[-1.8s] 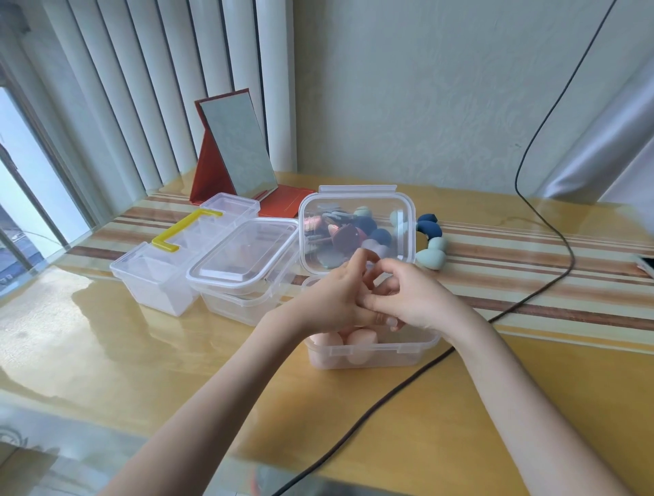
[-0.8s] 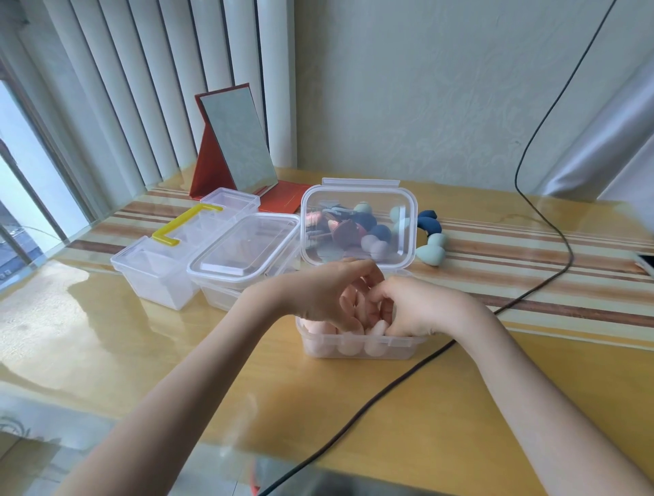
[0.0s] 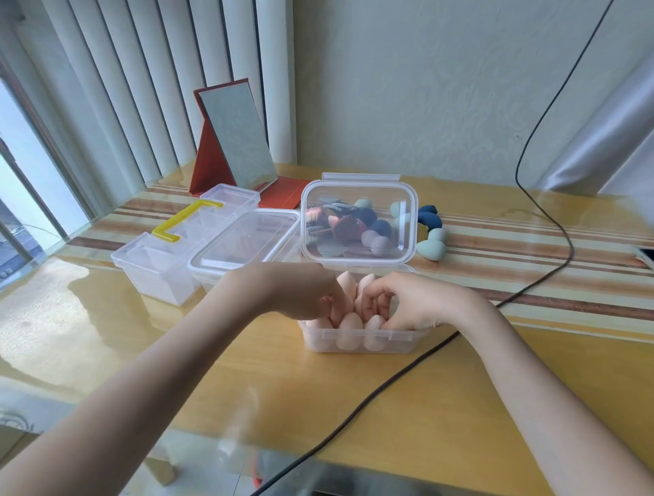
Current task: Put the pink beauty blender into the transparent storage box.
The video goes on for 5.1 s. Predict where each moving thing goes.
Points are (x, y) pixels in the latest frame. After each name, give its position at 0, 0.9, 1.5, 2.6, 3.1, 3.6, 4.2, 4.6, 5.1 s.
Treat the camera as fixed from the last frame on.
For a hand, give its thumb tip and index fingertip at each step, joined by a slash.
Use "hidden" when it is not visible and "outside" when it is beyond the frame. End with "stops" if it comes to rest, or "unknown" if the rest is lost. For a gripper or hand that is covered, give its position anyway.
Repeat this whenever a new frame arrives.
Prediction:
pink beauty blender: (347, 229) (347, 229) (347, 229) (347, 229) (343, 203) (338, 177) (307, 161) (287, 162) (307, 188)
lavender beauty blender: (376, 242) (376, 242) (376, 242) (375, 242) (372, 238) (373, 207) (308, 182) (285, 184) (294, 205)
left hand: (326, 307)/(344, 324) (359, 327)/(362, 321) (354, 310)/(362, 304) (322, 195)/(332, 193) unknown
right hand: (377, 327)/(366, 321) (381, 326)/(373, 313) (377, 322)/(368, 303) (378, 246)/(369, 231) (378, 240)/(367, 228) (381, 211)/(384, 203) (412, 193)/(402, 192) (390, 211)/(394, 215) (395, 212)/(395, 211)

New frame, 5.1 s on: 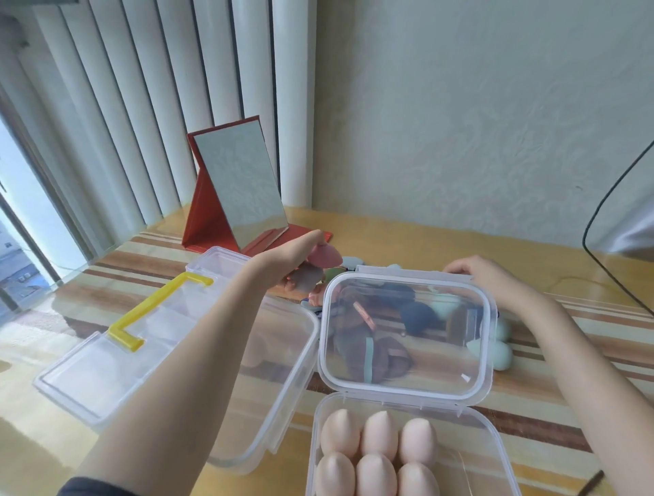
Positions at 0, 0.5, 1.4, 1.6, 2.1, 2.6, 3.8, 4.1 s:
clear storage box with hinged lid: (261, 384) (261, 384) (261, 384) (261, 384) (261, 384) (261, 384) (213, 405) (211, 415)
pink beauty blender: (324, 256) (322, 252) (327, 237) (309, 218) (249, 233) hidden (181, 300) (200, 317)
lavender beauty blender: (306, 277) (305, 273) (308, 265) (293, 250) (231, 267) hidden hidden hidden
peach beauty blender: (252, 350) (252, 350) (252, 350) (252, 350) (252, 350) (252, 350) (245, 341) (242, 338)
left hand: (323, 241)/(320, 264) (321, 233)/(328, 259) (332, 221)/(328, 256) (309, 202)/(319, 239) (249, 211)/(266, 251) (222, 318)/(264, 313) (173, 289)/(174, 280) (169, 297)/(184, 308)
right hand: (437, 290)/(436, 289) (464, 275)/(459, 286) unknown

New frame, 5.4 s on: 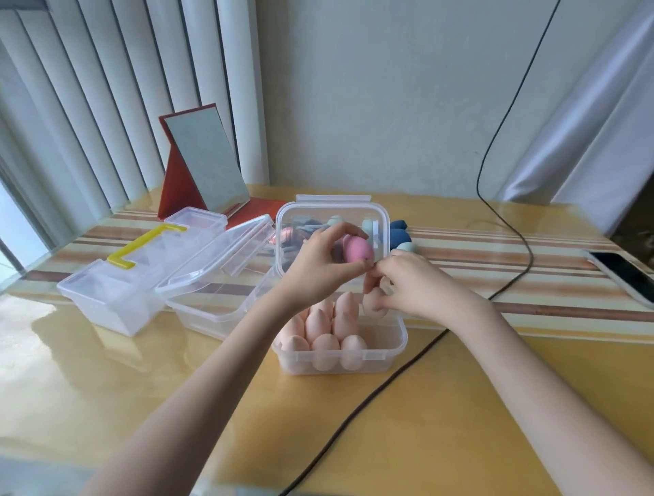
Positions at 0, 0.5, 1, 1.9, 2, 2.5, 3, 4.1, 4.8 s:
pink beauty blender: (358, 251) (354, 248) (369, 260) (376, 332) (377, 327) (379, 331) (379, 331) (374, 313) (374, 316)
lavender beauty blender: hidden hidden (352, 255) (362, 261) (357, 257) (360, 273) (388, 308) (388, 332) (388, 334)
left hand: (369, 263)/(367, 243) (373, 259)/(359, 239) (380, 285)/(366, 240) (372, 280)/(354, 244) (374, 276)/(350, 244) (372, 294)/(357, 256) (374, 319)/(377, 279) (366, 311)/(379, 302) (356, 310)/(361, 301)
right hand: (371, 300)/(362, 293) (363, 299)/(366, 300) (358, 265)/(360, 251) (371, 331)/(377, 320) (378, 320)/(373, 307) (374, 307)/(378, 284) (392, 310)/(386, 292) (386, 317)/(384, 314) (373, 313)/(377, 309)

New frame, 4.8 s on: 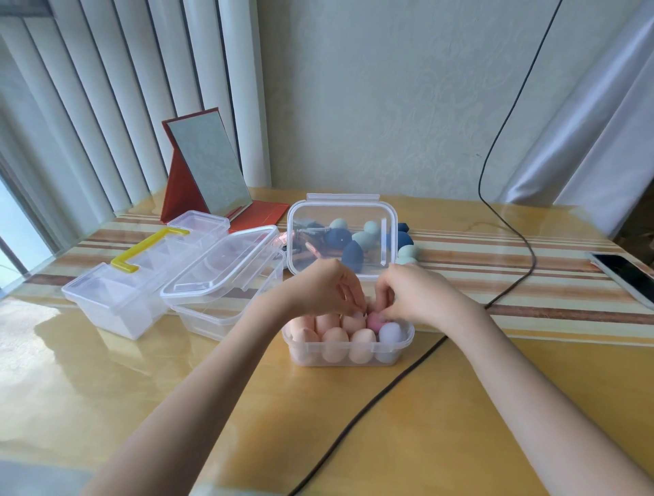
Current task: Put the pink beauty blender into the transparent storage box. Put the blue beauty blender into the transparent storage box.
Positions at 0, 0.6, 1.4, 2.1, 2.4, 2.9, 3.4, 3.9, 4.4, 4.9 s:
clear storage box with hinged lid: (346, 329) (346, 329) (346, 324) (346, 335) (342, 336) (337, 340) (339, 335) (339, 345) (340, 342) (344, 341)
left hand: (358, 313)/(363, 305) (326, 314)/(333, 307) (302, 267)/(278, 239) (296, 285)/(315, 286) (298, 309)/(320, 301) (337, 359)/(327, 308) (338, 355)/(326, 308) (334, 353)/(325, 308) (336, 361)/(325, 307) (333, 360)/(308, 277)
right hand: (375, 317)/(380, 313) (350, 317)/(356, 312) (378, 242)/(393, 222) (379, 275)/(374, 284) (376, 301)/(353, 282) (347, 364)/(349, 290) (348, 357)/(349, 291) (353, 351)/(348, 290) (352, 358)/(349, 291) (351, 357)/(348, 289)

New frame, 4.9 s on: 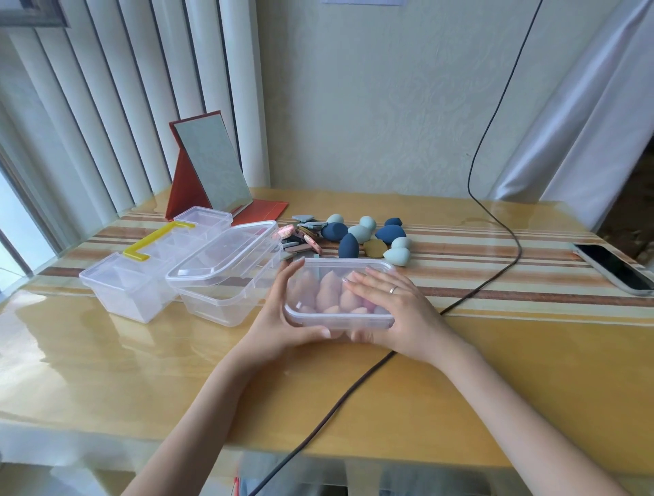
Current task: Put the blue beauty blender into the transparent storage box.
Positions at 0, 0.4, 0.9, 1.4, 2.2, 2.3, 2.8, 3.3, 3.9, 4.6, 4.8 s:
clear storage box with hinged lid: (340, 298) (343, 293) (368, 270) (413, 234) (438, 253) (437, 258) (453, 254) (454, 233) stops
pink beauty blender: hidden hidden hidden (439, 245) (462, 257) (460, 256) (479, 255) (463, 243) (461, 241) stops
lavender beauty blender: hidden hidden hidden (442, 272) (469, 282) (472, 281) (489, 277) hidden hidden hidden hidden
peach beauty blender: hidden hidden hidden (418, 255) (446, 268) (450, 271) hidden hidden hidden hidden hidden
peach beauty blender: hidden hidden hidden (444, 229) (466, 245) (460, 244) (483, 245) (475, 233) stops
pale blue beauty blender: (396, 256) (396, 256) hidden hidden hidden hidden hidden (411, 247) (422, 262) stops
left hand: (332, 334)/(308, 261) (331, 320)/(311, 265) (328, 251)/(339, 242) (381, 228)/(385, 203) (402, 226)/(404, 215) (399, 223)/(401, 227) (404, 247)/(409, 243) (408, 258)/(407, 247) (405, 250)/(413, 240) (249, 283)/(265, 245) (240, 264)/(249, 243)
right hand: (348, 330)/(345, 272) (344, 326)/(344, 268) (362, 306)/(362, 250) (441, 208)/(444, 197) (459, 222)/(455, 227) (450, 221)/(447, 226) (476, 218)/(473, 225) (501, 224)/(493, 233) (441, 224)/(445, 218) (274, 259)/(268, 233) (282, 253)/(275, 226)

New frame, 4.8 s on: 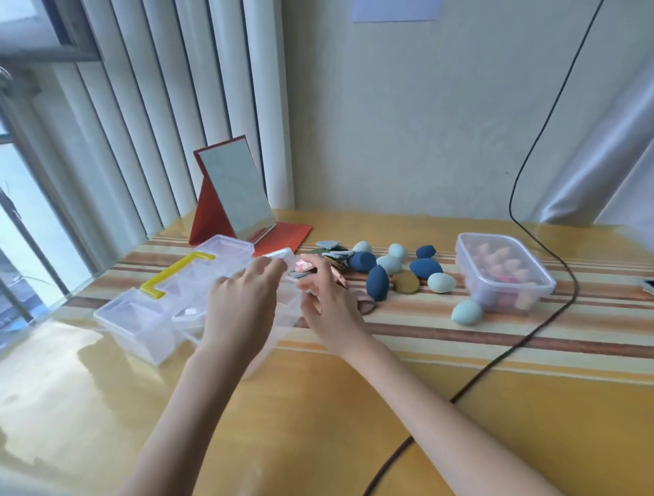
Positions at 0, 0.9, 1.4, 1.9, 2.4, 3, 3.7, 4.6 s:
clear storage box with hinged lid: (243, 317) (307, 333) (319, 334) (331, 327) (328, 319) (349, 324) (345, 332) (345, 332)
pale blue beauty blender: (467, 312) (467, 312) hidden hidden hidden (418, 251) (401, 301) (388, 316)
pale blue beauty blender: (441, 282) (441, 282) hidden hidden hidden (403, 234) (377, 296) (355, 312)
pale blue beauty blender: (388, 264) (388, 264) (388, 264) (388, 264) (385, 262) (392, 221) (354, 290) (324, 329)
left hand: (260, 306)/(269, 283) (299, 272)/(276, 249) (316, 305)/(296, 257) (320, 290)/(292, 266) (329, 278)/(339, 256) (415, 316)/(394, 282) (360, 284)/(358, 266) (326, 332)/(338, 322)
right hand: (304, 293)/(297, 263) (336, 319)/(375, 344) (417, 281)/(410, 272) (442, 288)/(439, 274) (389, 260)/(378, 246) (402, 213)/(394, 214) (350, 281)/(339, 288) (351, 327)/(342, 316)

